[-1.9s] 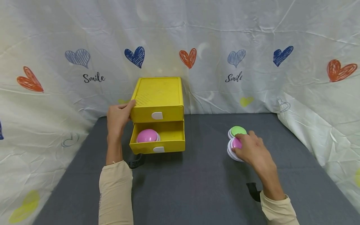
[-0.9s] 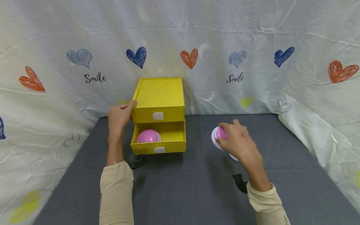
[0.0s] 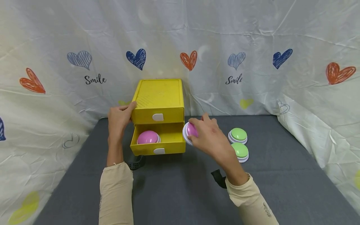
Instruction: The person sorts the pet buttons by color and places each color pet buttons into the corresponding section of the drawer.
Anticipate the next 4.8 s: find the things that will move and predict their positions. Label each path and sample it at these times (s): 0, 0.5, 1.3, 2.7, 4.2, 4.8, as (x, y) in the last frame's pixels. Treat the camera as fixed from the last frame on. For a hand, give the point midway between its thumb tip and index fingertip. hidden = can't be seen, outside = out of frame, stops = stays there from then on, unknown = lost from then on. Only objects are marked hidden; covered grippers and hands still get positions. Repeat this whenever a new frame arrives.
pink pet button: (192, 133) (179, 128) (168, 131) (167, 139) (172, 137) (172, 132)
right hand: (177, 129) (165, 127) (156, 130) (157, 135) (152, 151) (154, 144)

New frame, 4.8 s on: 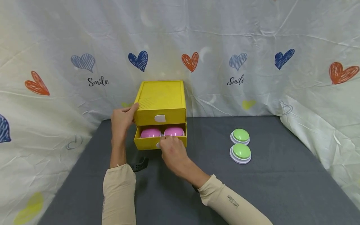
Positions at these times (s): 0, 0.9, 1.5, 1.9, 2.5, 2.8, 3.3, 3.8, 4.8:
yellow drawer with white handle: (159, 140) (159, 131) stops
yellow drawer with white handle: hidden (160, 143) (163, 143) (163, 145) (162, 158) stops
right hand: (156, 145) (155, 130) (161, 143) (160, 147) (159, 164) (159, 166) (169, 156) (187, 145) (227, 146)

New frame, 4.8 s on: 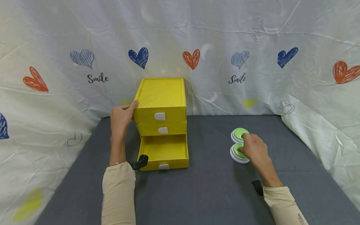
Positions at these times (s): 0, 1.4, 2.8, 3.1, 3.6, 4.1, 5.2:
green pet button: (240, 153) (239, 149) (208, 148) (201, 147) (187, 145) (170, 146) (150, 153)
right hand: (227, 145) (223, 147) (195, 146) (187, 144) (174, 142) (157, 143) (139, 154)

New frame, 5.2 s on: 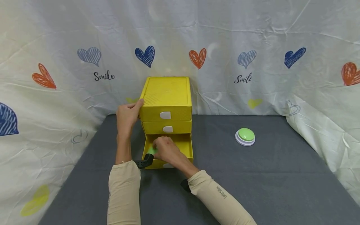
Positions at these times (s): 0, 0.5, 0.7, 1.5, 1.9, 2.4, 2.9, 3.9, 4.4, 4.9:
green pet button: (245, 136) (245, 136) (245, 136) (245, 136) (245, 136) (244, 135) (244, 136) (242, 138) (230, 140) (211, 141)
right hand: (145, 152) (145, 149) (150, 145) (187, 139) (206, 137) (224, 135) (227, 133) (225, 134) (215, 137) (196, 137)

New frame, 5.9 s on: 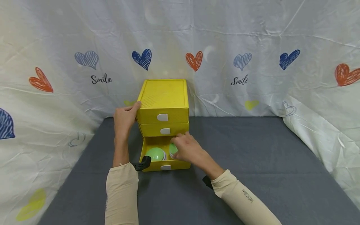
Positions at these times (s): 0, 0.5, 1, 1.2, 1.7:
right hand: (162, 150) (162, 153) (160, 151) (157, 151) (161, 165)

